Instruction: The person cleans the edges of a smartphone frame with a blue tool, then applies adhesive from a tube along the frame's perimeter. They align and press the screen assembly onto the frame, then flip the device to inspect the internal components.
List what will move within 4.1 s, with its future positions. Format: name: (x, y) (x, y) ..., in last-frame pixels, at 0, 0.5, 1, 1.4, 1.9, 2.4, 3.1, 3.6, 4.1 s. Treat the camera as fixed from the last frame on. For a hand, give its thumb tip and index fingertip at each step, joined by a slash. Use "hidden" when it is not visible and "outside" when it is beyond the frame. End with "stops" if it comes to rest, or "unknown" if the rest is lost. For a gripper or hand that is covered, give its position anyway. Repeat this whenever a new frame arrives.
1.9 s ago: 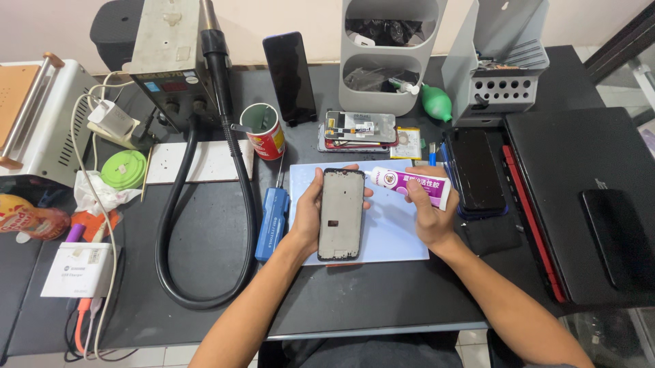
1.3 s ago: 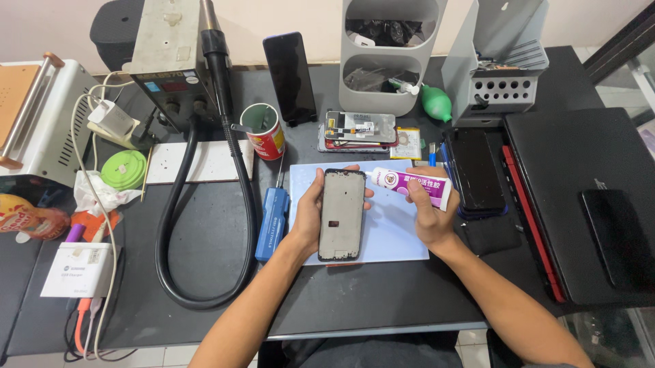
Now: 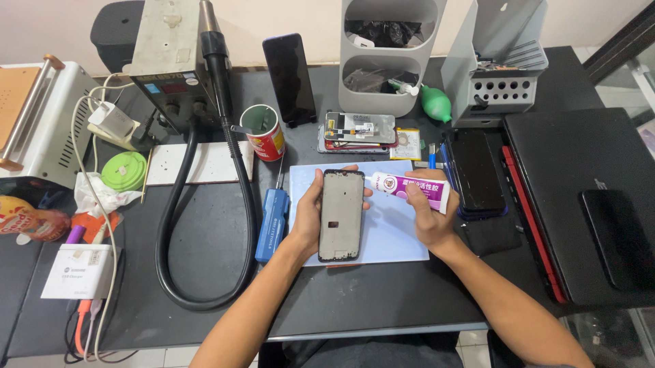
left hand: (317, 168)/(358, 168) (317, 167)/(358, 166) (316, 168)/(356, 166) (314, 169)/(353, 163) (313, 168)/(351, 161) stops

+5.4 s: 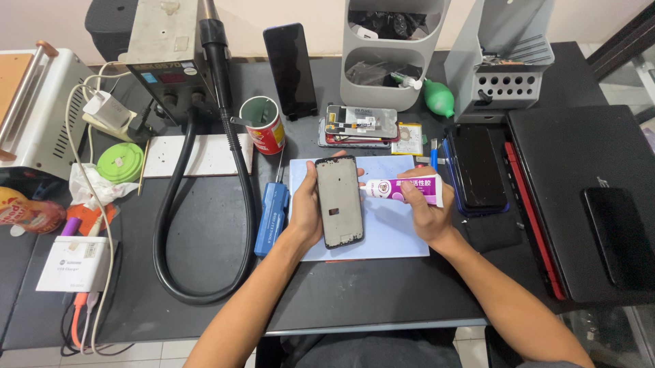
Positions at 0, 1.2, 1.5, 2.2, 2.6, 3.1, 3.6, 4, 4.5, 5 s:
gray smartphone frame with black edges: (339, 201) (335, 199) (334, 198) (334, 197) (332, 197) (331, 195) stops
purple and white adhesive tube: (403, 189) (401, 196) (401, 197) (401, 198) (400, 199) (400, 201) stops
left hand: (307, 160)/(346, 152) (300, 159)/(337, 149) (299, 159)/(335, 149) (296, 159)/(333, 147) (295, 159)/(331, 147) (292, 159)/(330, 146) (290, 158)/(328, 144) stops
right hand: (408, 183)/(402, 181) (404, 188)/(400, 186) (402, 191)/(398, 188) (402, 192)/(398, 189) (400, 193)/(397, 189) (400, 196)/(396, 191) stops

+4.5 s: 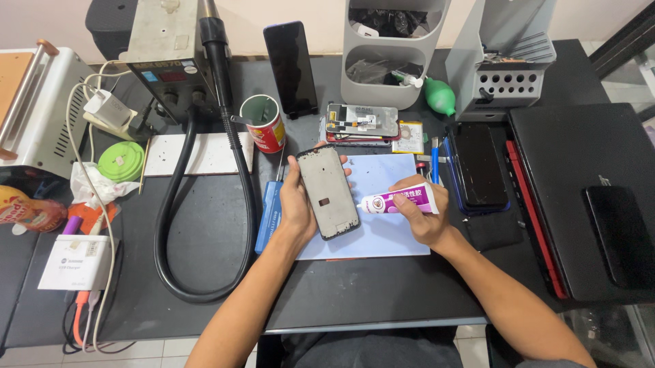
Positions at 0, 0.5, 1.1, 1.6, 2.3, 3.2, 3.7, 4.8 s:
gray smartphone frame with black edges: (329, 192) (328, 191) (327, 192) (326, 191) (344, 205) (349, 207) stops
purple and white adhesive tube: (399, 201) (400, 204) (400, 205) (407, 200) (373, 184) (370, 186) (371, 187) (374, 195)
left hand: (287, 156)/(325, 143) (286, 157)/(324, 142) (285, 155)/(322, 140) (285, 156)/(322, 141) (316, 167)/(349, 158) (322, 169)/(350, 157) stops
right hand: (400, 197)/(395, 194) (401, 198)/(396, 194) (399, 200)/(395, 196) (409, 192)/(400, 192) (376, 194)/(374, 170) (375, 195)/(370, 175) (376, 195)/(371, 176) (380, 199)/(373, 183)

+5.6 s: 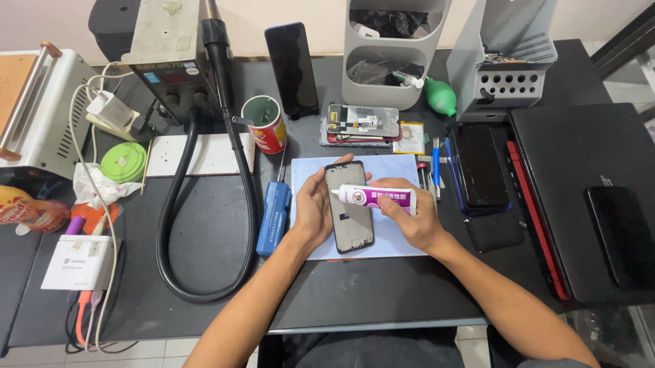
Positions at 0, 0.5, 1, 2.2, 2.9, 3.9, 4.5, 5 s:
gray smartphone frame with black edges: (349, 208) (348, 207) (347, 204) (344, 201) (342, 200) (338, 198) stops
purple and white adhesive tube: (377, 197) (375, 201) (373, 202) (371, 209) (370, 212) (372, 217) (372, 219) (372, 222)
left hand: (323, 169)/(353, 155) (321, 169)/(351, 154) (318, 168)/(349, 152) (314, 166)/(345, 150) (311, 164)/(343, 149) (307, 164)/(338, 148) (305, 164)/(335, 146) (302, 163)/(332, 144)
right hand: (382, 200)/(375, 185) (381, 202)/(373, 187) (379, 205)/(373, 191) (377, 211)/(371, 196) (375, 214)/(368, 199) (376, 217)/(369, 206) (375, 221)/(367, 209) (375, 223)/(367, 213)

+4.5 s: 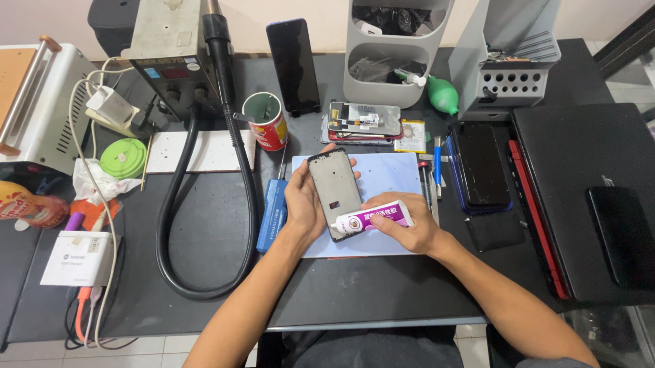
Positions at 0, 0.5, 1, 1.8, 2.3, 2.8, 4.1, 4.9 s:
gray smartphone frame with black edges: (337, 195) (336, 194) (339, 193) (350, 183) (352, 170) (356, 177) stops
purple and white adhesive tube: (372, 218) (372, 221) (389, 195) (410, 167) (402, 174) (393, 192) (384, 206) (383, 205)
left hand: (305, 161)/(335, 144) (303, 160)/(333, 142) (302, 158)/(335, 145) (323, 147)/(361, 149) (322, 136)/(360, 131) (327, 143)/(358, 132) (330, 142)/(358, 127) (331, 142)/(358, 125)
right hand: (375, 219)/(368, 207) (375, 221)/(368, 211) (400, 185)/(382, 188) (424, 150)/(410, 167) (407, 168)/(390, 169) (397, 181)/(383, 185) (385, 198)/(380, 194) (383, 198)/(378, 194)

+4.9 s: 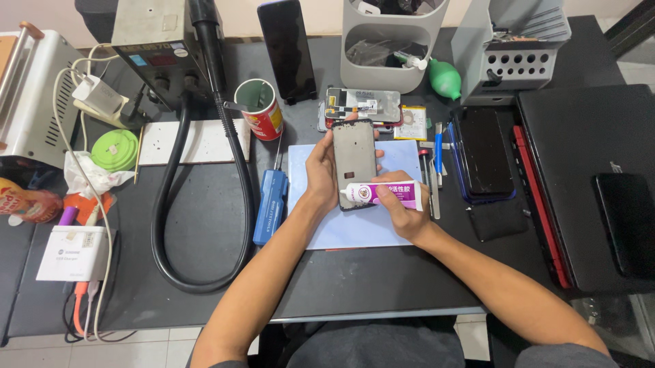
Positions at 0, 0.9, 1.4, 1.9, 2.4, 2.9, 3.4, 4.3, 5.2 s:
purple and white adhesive tube: (383, 194) (384, 194) (382, 198) (383, 199) (381, 201) (384, 202) (385, 203) (390, 201) (416, 183)
right hand: (383, 187)/(377, 183) (384, 189)/(378, 184) (381, 192)/(376, 187) (382, 193)/(376, 188) (380, 196)/(376, 192) (381, 194)/(375, 194) (381, 196)/(375, 197) (386, 194)/(381, 196) (410, 173)/(407, 182)

